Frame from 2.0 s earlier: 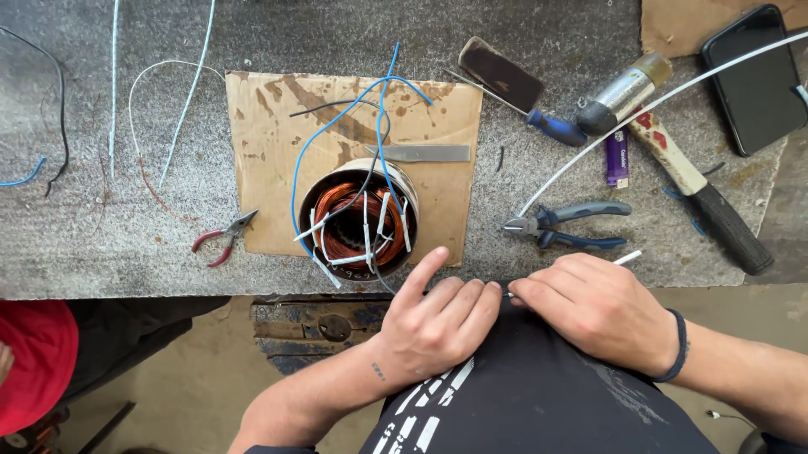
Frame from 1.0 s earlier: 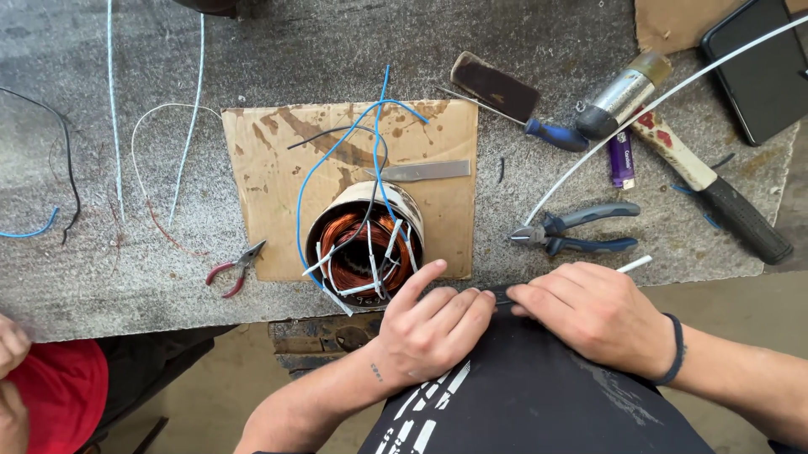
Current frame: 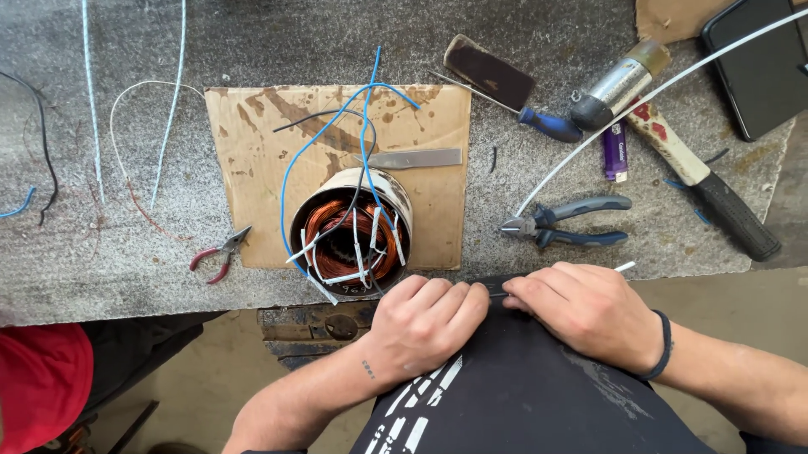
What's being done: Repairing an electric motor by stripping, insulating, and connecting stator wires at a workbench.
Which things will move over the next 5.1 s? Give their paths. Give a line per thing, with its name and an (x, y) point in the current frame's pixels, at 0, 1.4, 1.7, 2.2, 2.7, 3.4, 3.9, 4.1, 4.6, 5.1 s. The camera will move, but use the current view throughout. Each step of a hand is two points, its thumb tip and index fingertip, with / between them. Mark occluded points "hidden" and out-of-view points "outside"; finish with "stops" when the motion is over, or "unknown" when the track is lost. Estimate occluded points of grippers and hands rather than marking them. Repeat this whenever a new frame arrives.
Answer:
short white insulating sleeve: (571, 282) (557, 286) (556, 286) (543, 279) (557, 278) (540, 276) (556, 279) (553, 282) (544, 279) (540, 272)
black stator lead wire: (437, 301) (425, 301) (424, 301) (427, 293) (423, 293) (418, 288) (428, 289) (429, 291) (425, 290) (422, 285)
left hand: (479, 291)/(473, 297) (465, 306)/(468, 292) (464, 310)/(469, 295) (470, 304)/(474, 290) (453, 302)/(463, 285) (453, 299)/(470, 285) (478, 292)/(465, 287) (473, 293)/(473, 286) (463, 292)/(463, 289) (456, 302)/(471, 287)
right hand: (508, 302)/(513, 289) (501, 298)/(499, 286) (501, 298)/(498, 289) (487, 296)/(481, 287) (496, 291)/(492, 282) (479, 288)/(478, 285) (504, 293)/(508, 283) (502, 293)/(506, 285) (495, 293)/(492, 287) (481, 287)/(475, 279)

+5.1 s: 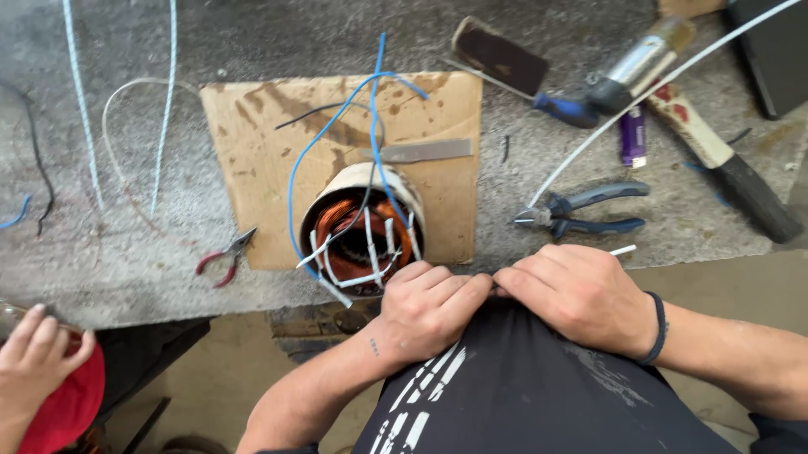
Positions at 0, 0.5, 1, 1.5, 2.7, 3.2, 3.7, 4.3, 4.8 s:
short white insulating sleeve: (566, 269) (582, 275) (589, 253) (569, 201) (567, 216) (572, 223) (592, 264) (561, 303) (559, 301)
left hand: (479, 302)/(492, 286) (496, 291)/(498, 288) (498, 283)/(494, 273) (479, 278)/(483, 269) (492, 288)/(489, 284) (488, 289)/(488, 281) (487, 283)/(490, 273) (490, 306)/(482, 302) (475, 313)/(486, 305)
right hand: (504, 286)/(496, 277) (640, 264)/(638, 259) (551, 283)/(524, 240) (527, 241)/(505, 241) (503, 267)/(495, 274) (495, 275)/(488, 268) (509, 297)/(511, 280) (513, 311)/(518, 297) (506, 307)/(502, 297)

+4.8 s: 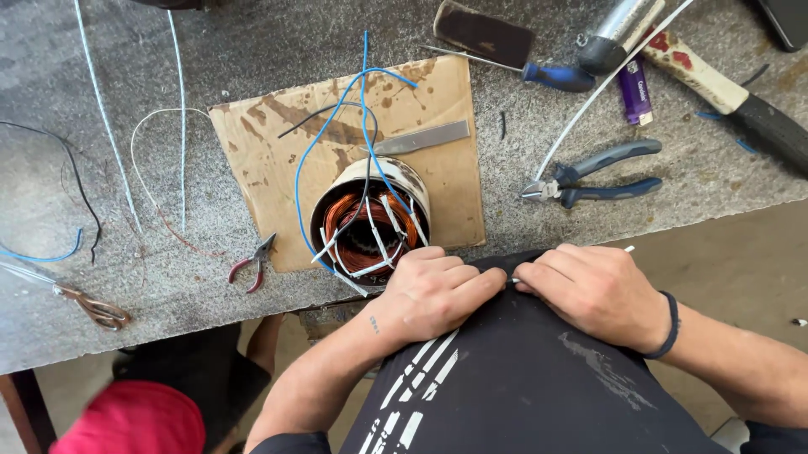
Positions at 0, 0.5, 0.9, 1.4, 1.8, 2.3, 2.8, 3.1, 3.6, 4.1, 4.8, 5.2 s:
short white insulating sleeve: (574, 269) (560, 267) (570, 269) (561, 267) (558, 264) (570, 268) (563, 274) (566, 271) (557, 267) (569, 272) (564, 290) (566, 288)
left hand: (486, 288)/(499, 280) (481, 287)/(499, 276) (496, 279)/(496, 270) (489, 284)/(496, 275) (483, 282)/(493, 274) (491, 284)/(495, 277) (497, 286)/(498, 279) (495, 284)/(496, 280) (491, 285)/(493, 283) (495, 284)/(494, 283) (506, 292)/(498, 292) (506, 288)/(501, 286)
right hand: (521, 280)/(517, 271) (509, 277)/(503, 270) (526, 277)/(523, 267) (520, 278)/(509, 269) (510, 277)/(500, 266) (530, 277)/(533, 259) (527, 278)/(533, 276) (526, 281)/(522, 274) (512, 284)/(508, 278) (524, 285)/(534, 257) (575, 291)/(571, 283) (568, 289)/(558, 280)

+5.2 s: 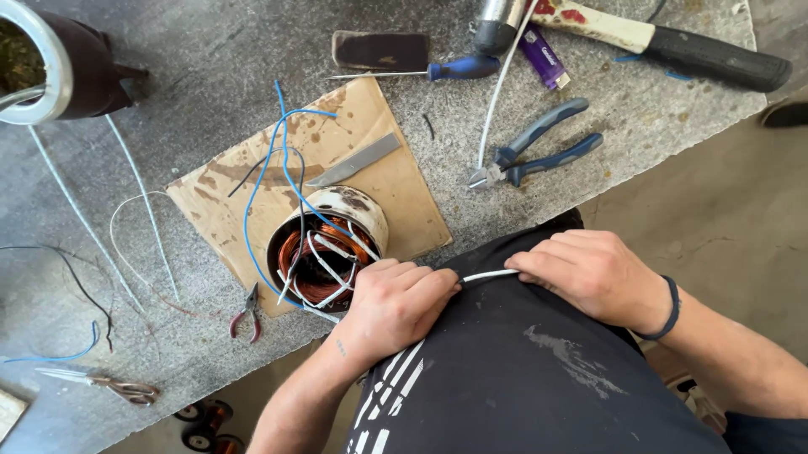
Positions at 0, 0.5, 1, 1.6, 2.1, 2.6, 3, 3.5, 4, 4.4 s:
short white insulating sleeve: (519, 270) (527, 260) (547, 255) (499, 290) (507, 307) (506, 291) (436, 218) (431, 236) (462, 226) (457, 209)
black stator lead wire: (404, 281) (413, 282) (430, 279) (413, 285) (411, 282) (410, 278) (380, 272) (383, 274) (388, 271) (390, 277)
left hand: (454, 286)/(455, 285) (464, 285)/(466, 277) (486, 285)/(489, 262) (475, 295)/(470, 280) (470, 293)/(468, 281) (463, 276)/(455, 277) (428, 267)/(426, 267) (434, 271)/(419, 285) (444, 277)/(447, 270) (445, 285)/(432, 294)
right hand: (520, 271)/(511, 264) (548, 262)/(541, 245) (555, 258)/(547, 243) (506, 288)/(530, 282) (519, 313)/(551, 302) (528, 271)/(502, 277) (471, 168)/(439, 205) (452, 203)/(429, 231) (450, 255)/(432, 249) (441, 263)/(435, 263)

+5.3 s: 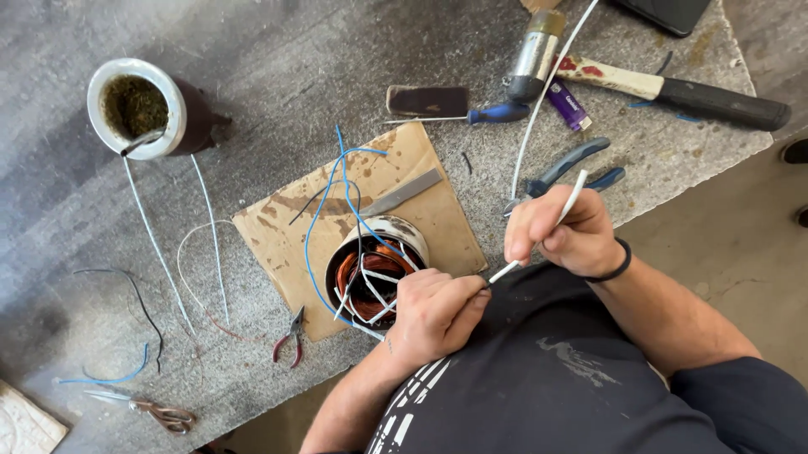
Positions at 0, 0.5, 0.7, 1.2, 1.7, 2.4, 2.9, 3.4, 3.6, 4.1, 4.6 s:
short white insulating sleeve: (547, 232) (541, 236) (539, 231) (558, 243) (560, 233) (562, 286) (571, 287) (559, 285) (565, 286) stops
black stator lead wire: (438, 290) (438, 287) (440, 289) (426, 280) (423, 269) (445, 293) stops
left hand: (484, 291)/(486, 289) (485, 285)/(493, 271) (486, 286)/(494, 276) (460, 278)/(468, 272) (449, 269)/(457, 262) (507, 300)/(494, 295) (498, 297)/(480, 313) (486, 300)/(487, 304) (490, 295)/(484, 308) (489, 300)/(478, 315) (494, 299)/(490, 307)
right hand: (543, 243)/(529, 236) (568, 220)/(547, 214) (576, 210)/(554, 209) (591, 216)/(563, 204) (583, 220)/(585, 200) (528, 298)/(521, 285) (530, 297)/(518, 290) (510, 297)/(499, 285) (524, 298)/(522, 287) (526, 296)/(521, 295) (517, 297)/(515, 279)

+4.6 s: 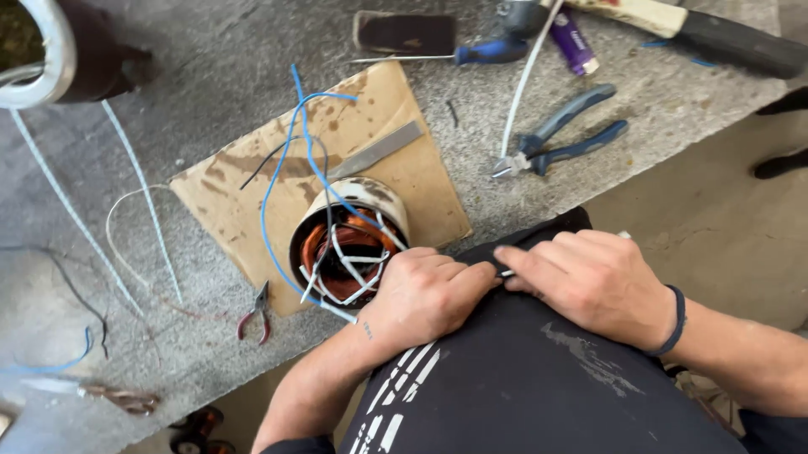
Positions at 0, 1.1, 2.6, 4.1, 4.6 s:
short white insulating sleeve: (566, 257) (560, 254) (581, 289) (484, 391) (484, 393)
black stator lead wire: (432, 270) (433, 269) (440, 266) (409, 308) (409, 305)
left hand: (488, 277)/(481, 284) (488, 281)/(491, 283) (499, 273)/(499, 255) (449, 345)/(471, 343) (449, 343)/(471, 341)
right hand: (511, 272)/(509, 252) (519, 274)/(513, 265) (585, 316)/(580, 301) (493, 420)/(505, 395) (514, 402)/(507, 403)

